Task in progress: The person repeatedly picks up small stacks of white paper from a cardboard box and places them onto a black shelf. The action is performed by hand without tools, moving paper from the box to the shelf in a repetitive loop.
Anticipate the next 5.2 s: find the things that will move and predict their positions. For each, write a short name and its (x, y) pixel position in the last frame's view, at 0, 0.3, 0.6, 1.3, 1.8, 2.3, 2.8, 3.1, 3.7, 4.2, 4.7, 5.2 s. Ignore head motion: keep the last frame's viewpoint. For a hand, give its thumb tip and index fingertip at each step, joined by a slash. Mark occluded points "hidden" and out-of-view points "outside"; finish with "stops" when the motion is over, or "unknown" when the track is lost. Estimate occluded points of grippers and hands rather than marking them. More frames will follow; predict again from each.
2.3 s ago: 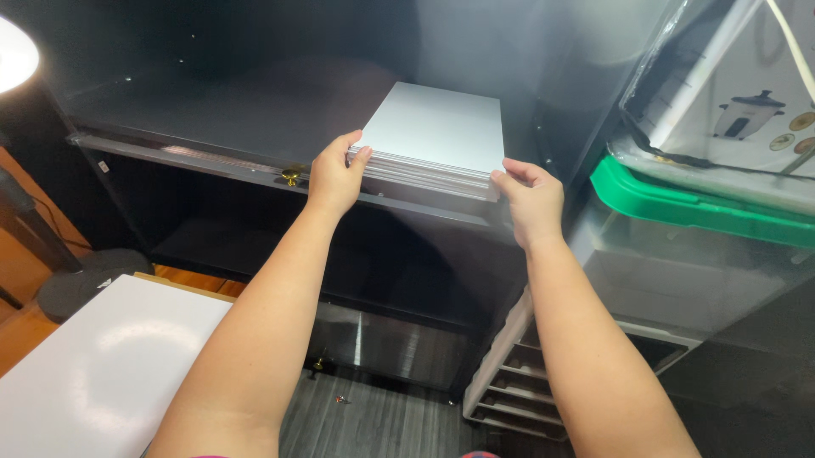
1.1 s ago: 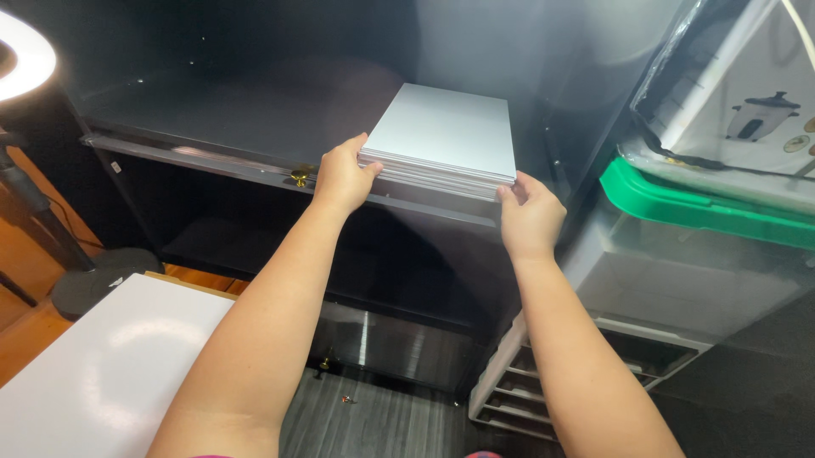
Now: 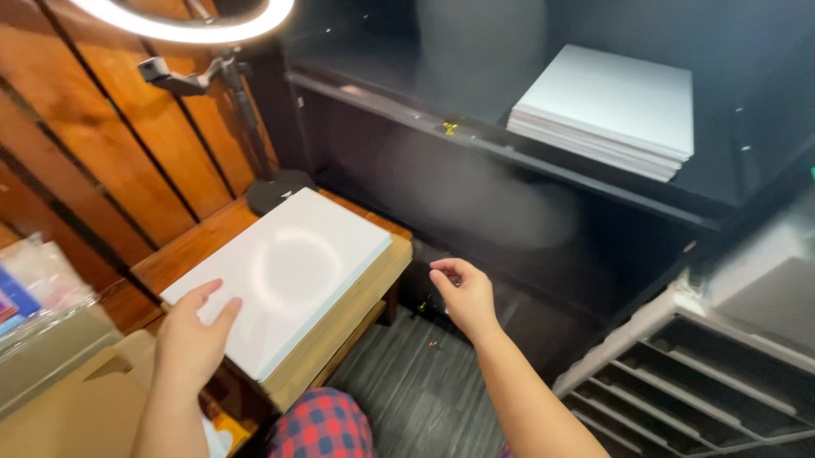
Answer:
left hand: (235, 302)/(220, 282) (223, 337)/(200, 317) (221, 346)/(199, 325) (183, 307)/(161, 289) (178, 303)/(161, 287) (176, 296)/(164, 284) (182, 313)/(166, 310) (227, 359)/(217, 344) (229, 352)/(201, 345) (229, 346)/(229, 330) (236, 344)/(231, 328) (221, 343)/(203, 329)
right hand: (434, 273)/(430, 269) (371, 309)/(369, 300) (313, 337)/(306, 317) (317, 334)/(302, 301) (315, 335)/(302, 302) (315, 335)/(301, 301) (314, 335)/(303, 301) (301, 339)/(301, 303) (291, 341)/(302, 305) (298, 326)/(303, 325) (244, 335)/(255, 337) (257, 345)/(264, 339)

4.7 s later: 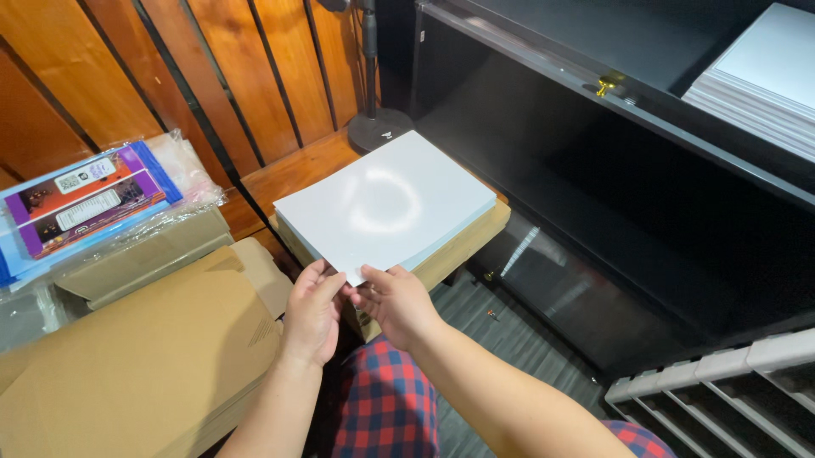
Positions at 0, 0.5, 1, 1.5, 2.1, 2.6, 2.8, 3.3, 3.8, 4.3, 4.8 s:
thin stack of white paper: (386, 204) (386, 207) (395, 213) (387, 213) (394, 214) (392, 213) (389, 212) (388, 212) (391, 209) (403, 190) (582, 75)
left hand: (348, 272)/(342, 256) (335, 268)/(315, 251) (309, 242)/(270, 226) (313, 257)/(302, 245) (333, 286)/(321, 272) (335, 286)/(327, 274) (326, 282)/(315, 266) (324, 283)/(312, 265) (329, 273)/(313, 253) (332, 249)/(317, 222) (476, 130)/(467, 110)
right hand: (359, 266)/(364, 269) (366, 277)/(370, 273) (413, 292)/(413, 285) (435, 284)/(437, 284) (458, 260)/(457, 261) (465, 261)/(458, 255) (455, 271)/(452, 260) (452, 272)/(449, 271) (459, 261)/(450, 256) (478, 249)/(471, 222) (679, 177)/(686, 142)

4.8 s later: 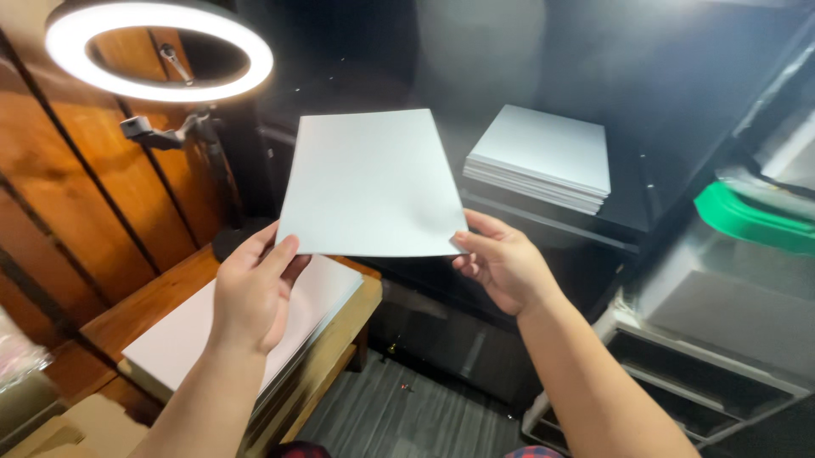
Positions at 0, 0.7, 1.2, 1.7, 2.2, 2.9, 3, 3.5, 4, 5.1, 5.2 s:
thin stack of white paper: (369, 181) (548, 129) (566, 127) (563, 135) (558, 138) (559, 137) (557, 138) (556, 137) (557, 138) stops
left hand: (293, 236)/(288, 220) (464, 133)/(465, 128) (488, 128)/(487, 126) (487, 136)/(487, 135) (486, 139)/(484, 139) (489, 144)/(482, 144) (488, 144)/(481, 144) stops
right hand: (454, 237)/(455, 212) (593, 182)/(606, 167) (602, 166)/(617, 158) (599, 169)/(611, 162) (597, 171)/(609, 164) (606, 168)/(611, 163) (604, 168)/(609, 163) (594, 176)/(608, 173) (589, 181)/(612, 171) (597, 184)/(596, 181) (597, 185)/(597, 181)

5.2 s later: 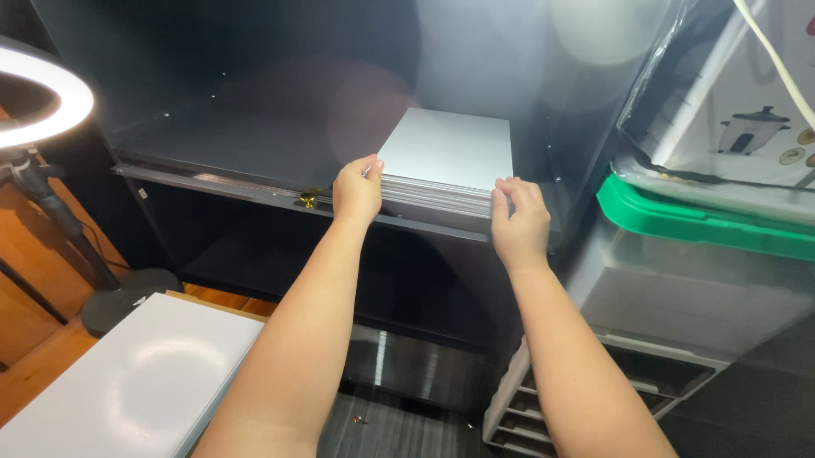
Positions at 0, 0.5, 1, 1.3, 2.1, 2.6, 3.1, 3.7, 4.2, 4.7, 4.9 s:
thin stack of white paper: (452, 148) (208, 259) stops
thin stack of white paper: (134, 384) (134, 384) (134, 384) (134, 384) (134, 384) (134, 384) (134, 384) (92, 429) (76, 435) (74, 430) (69, 431)
left hand: (380, 165)/(375, 163) (320, 331)/(324, 312) outside outside outside outside outside outside outside outside outside
right hand: (498, 190)/(498, 185) (488, 225)/(505, 190) (355, 313)/(353, 294) (256, 406)/(250, 385) outside outside outside outside outside outside outside

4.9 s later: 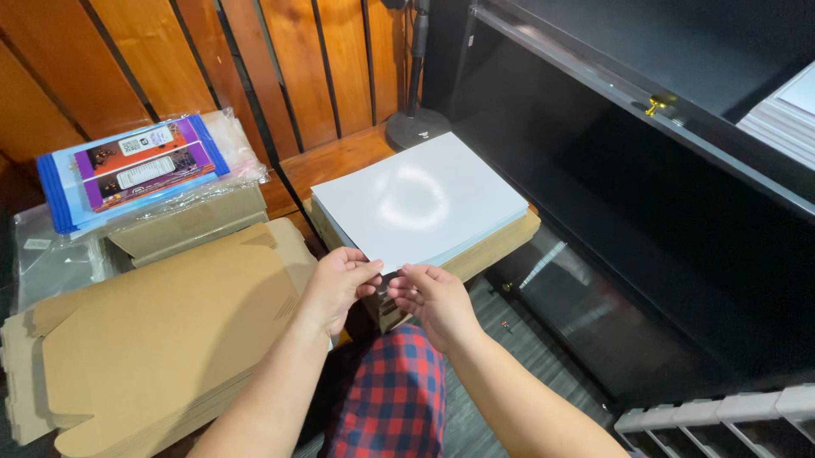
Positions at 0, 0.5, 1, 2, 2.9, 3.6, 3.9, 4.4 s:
thin stack of white paper: (420, 200) (420, 202) (418, 208) (425, 207) (424, 207) (427, 202) (442, 183) (602, 89)
left hand: (382, 261)/(372, 257) (336, 186)/(316, 173) (332, 202)/(321, 196) (363, 267)/(352, 262) (361, 262)/(353, 264) (368, 254)/(353, 236) (367, 233)/(356, 207) (505, 140)/(499, 115)
right hand: (403, 266)/(401, 273) (393, 269)/(400, 277) (415, 281)/(423, 284) (493, 261)/(497, 264) (486, 261)/(484, 263) (495, 259)/(494, 243) (521, 249)/(514, 227) (711, 193)/(721, 154)

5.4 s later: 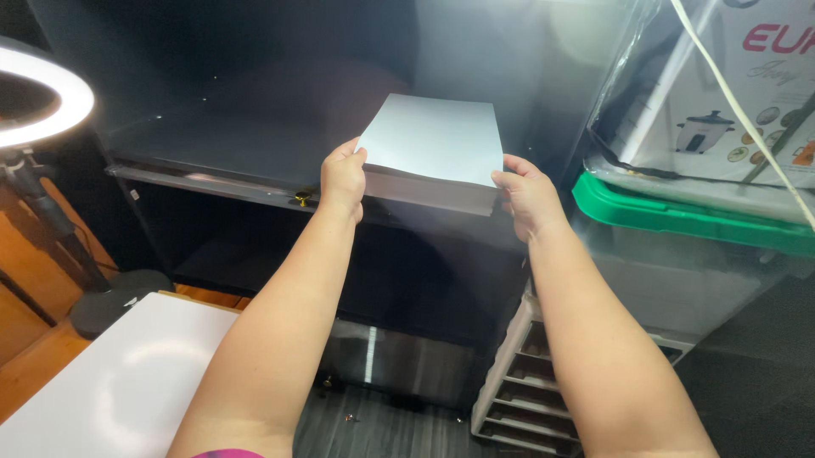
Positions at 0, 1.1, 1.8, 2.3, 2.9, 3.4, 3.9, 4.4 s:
left hand: (363, 146)/(364, 139) (375, 152)/(375, 147) (372, 160)/(366, 157) (369, 171)/(364, 160) (368, 174)/(360, 165) (367, 173)/(360, 163) (364, 173)/(362, 164) (346, 237)/(346, 223)
right hand: (487, 176)/(492, 156) (484, 176)/(487, 160) (486, 182)/(495, 173) (491, 191)/(487, 181) (496, 192)/(499, 182) (496, 191)/(496, 184) (496, 190)/(497, 187) (497, 212)/(499, 204)

